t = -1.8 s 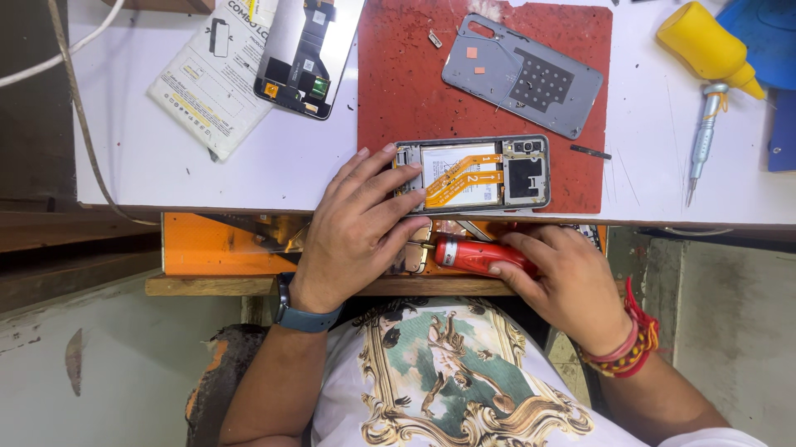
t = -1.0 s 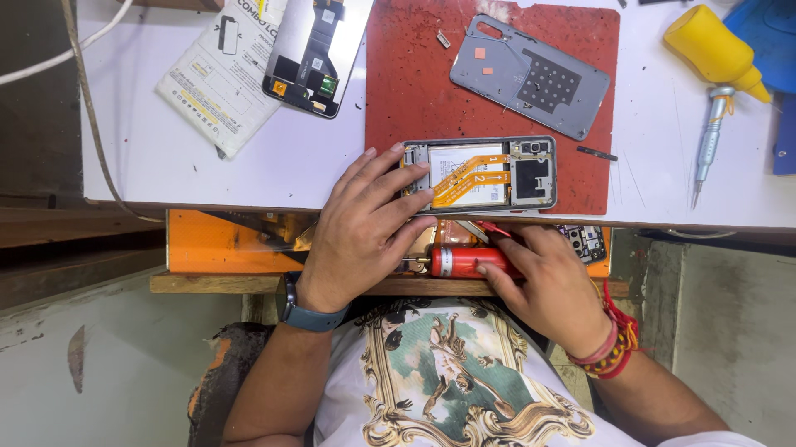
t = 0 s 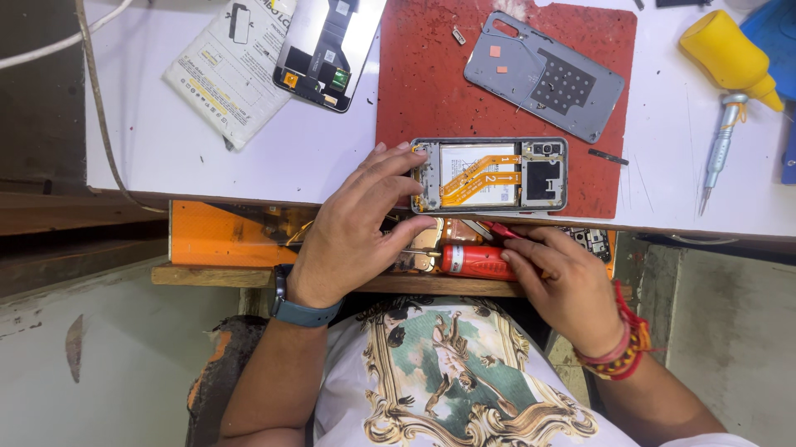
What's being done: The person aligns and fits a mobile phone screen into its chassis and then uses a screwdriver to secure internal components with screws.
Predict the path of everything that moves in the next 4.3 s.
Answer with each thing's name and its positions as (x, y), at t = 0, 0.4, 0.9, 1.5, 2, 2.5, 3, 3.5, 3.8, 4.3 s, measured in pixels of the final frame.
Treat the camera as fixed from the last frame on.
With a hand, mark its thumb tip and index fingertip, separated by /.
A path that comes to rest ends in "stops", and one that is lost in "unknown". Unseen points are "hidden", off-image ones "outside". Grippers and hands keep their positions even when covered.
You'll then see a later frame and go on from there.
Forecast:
slim crimson precision screwdriver: (507, 233) (557, 265) (705, 175) (639, 107) (635, 105) (660, 71) (660, 73) (681, 64) (584, 89) (571, 99)
right hand: (509, 258)/(512, 241) (572, 275)/(562, 251) (699, 181)/(695, 182) (620, 102)/(646, 93) (614, 103)/(639, 96) (639, 68)/(663, 64) (641, 66)/(666, 61) (640, 72)/(640, 76) (562, 93)/(574, 83) (562, 107)/(581, 107)

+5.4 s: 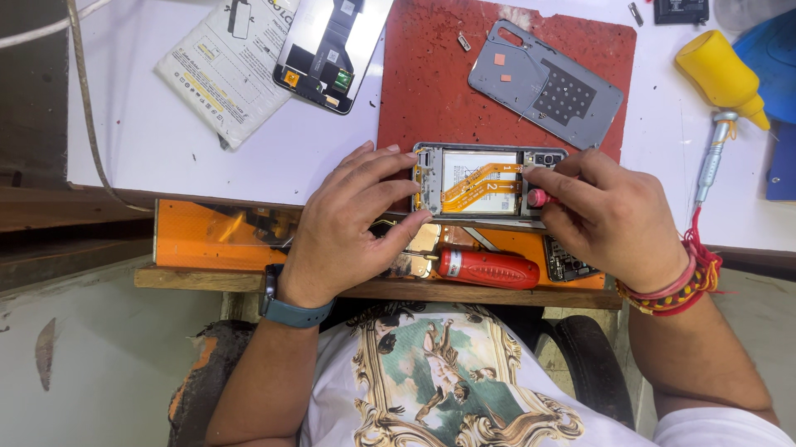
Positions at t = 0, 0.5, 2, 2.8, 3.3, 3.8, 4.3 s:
slim crimson precision screwdriver: (545, 199) (546, 199) (596, 181) (586, 171) (585, 166) (590, 171) (596, 159)
right hand: (550, 203)/(532, 176) (551, 206)/(530, 180) (591, 173)/(601, 165) (578, 185)/(596, 165) (561, 182)/(575, 157) stops

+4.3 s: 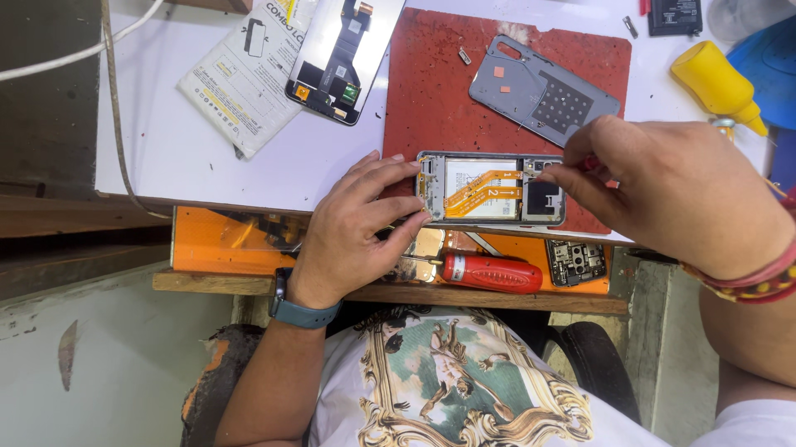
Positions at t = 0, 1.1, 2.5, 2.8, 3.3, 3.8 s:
slim crimson precision screwdriver: (590, 164) (624, 86) (563, 218) (542, 235) (547, 245) (779, 376)
right hand: (556, 189)/(573, 161) (611, 110)/(608, 80) (547, 214)/(552, 203) (527, 227)/(530, 216) (530, 234)/(533, 216) (651, 383)/(650, 370)

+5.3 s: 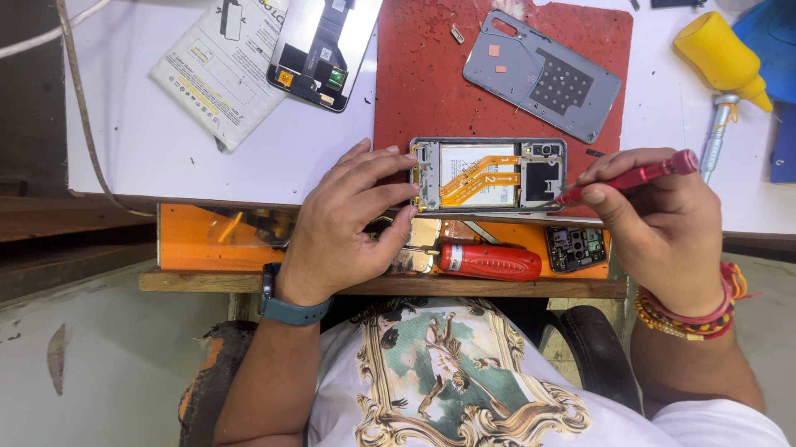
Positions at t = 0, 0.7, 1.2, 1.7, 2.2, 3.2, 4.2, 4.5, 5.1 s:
slim crimson precision screwdriver: (618, 183) (543, 218) (545, 233) (534, 231) (533, 239) (565, 243) (573, 249) (571, 252) (583, 215)
left hand: (409, 211)/(413, 193) (410, 211)/(414, 195) (462, 250)/(460, 233) (472, 262)/(473, 247) (468, 268)/(473, 251) (466, 267)/(468, 258) (463, 265)/(466, 258) (476, 262)/(480, 246) (522, 268)/(517, 190)
right hand: (592, 191)/(605, 180) (540, 226)/(529, 202) (512, 241)/(521, 239) (495, 247)/(491, 252) (495, 260)/(499, 259) (585, 224)/(551, 239) (582, 255)/(576, 243) (563, 256)/(569, 240) (562, 206)/(582, 197)

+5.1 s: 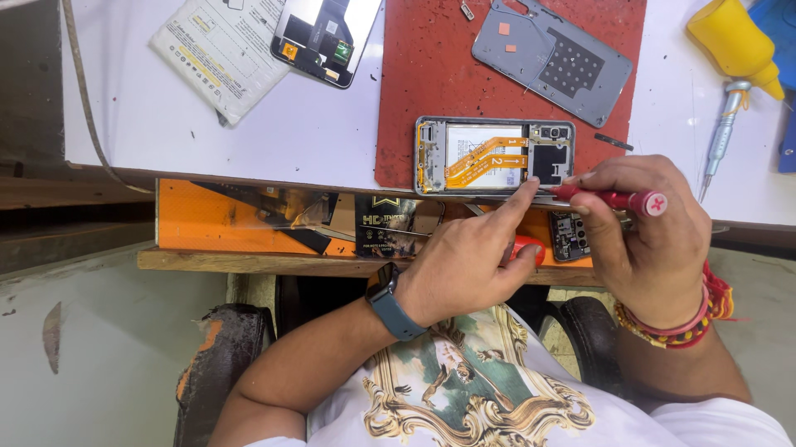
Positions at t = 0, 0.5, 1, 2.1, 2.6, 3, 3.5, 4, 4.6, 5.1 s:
slim crimson precision screwdriver: (599, 197) (605, 192) (600, 193) (602, 177) (604, 183) (602, 184) (602, 185) (599, 182) (625, 70) (579, 90)
left hand: (532, 253)/(529, 173) (530, 258)/(530, 173) (531, 262)/(531, 177) (473, 277)/(478, 268) (473, 274)/(480, 264) (474, 272)/(480, 262) (473, 267)/(481, 256) (474, 269)/(480, 255) (474, 263)/(480, 253) (474, 262)/(480, 252)
right hand: (577, 188)/(600, 179) (583, 184)/(600, 173) (579, 185)/(593, 178) (579, 202)/(605, 167) (585, 211)/(606, 174) (575, 211)/(598, 172) (575, 213)/(591, 178) (573, 208)/(598, 169) (617, 92)/(613, 64) (564, 95)/(574, 84)

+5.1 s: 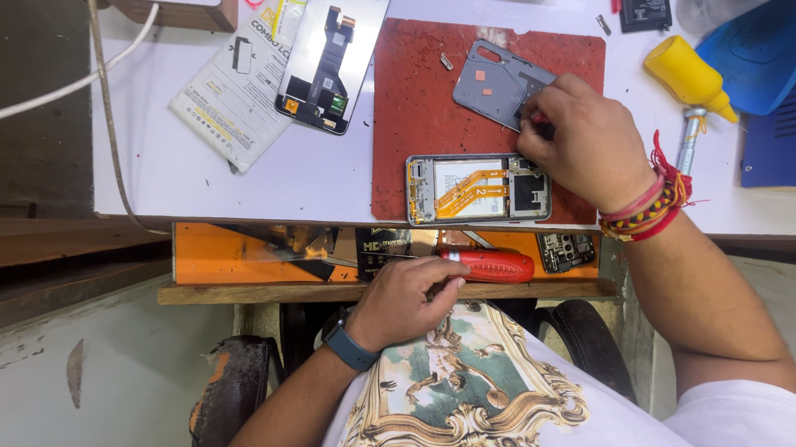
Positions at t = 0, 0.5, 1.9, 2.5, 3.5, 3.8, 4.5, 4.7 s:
slim crimson precision screwdriver: (540, 119) (582, 126) (564, 232) (567, 234) (628, 200) (616, 193) (609, 195) (610, 195)
right hand: (527, 125)/(536, 115) (555, 131)/(566, 130) (560, 223)/(549, 194) (556, 218)/(551, 193) (645, 192)/(634, 187) (628, 185)/(623, 181) (617, 186)/(615, 185) (617, 186)/(617, 184)

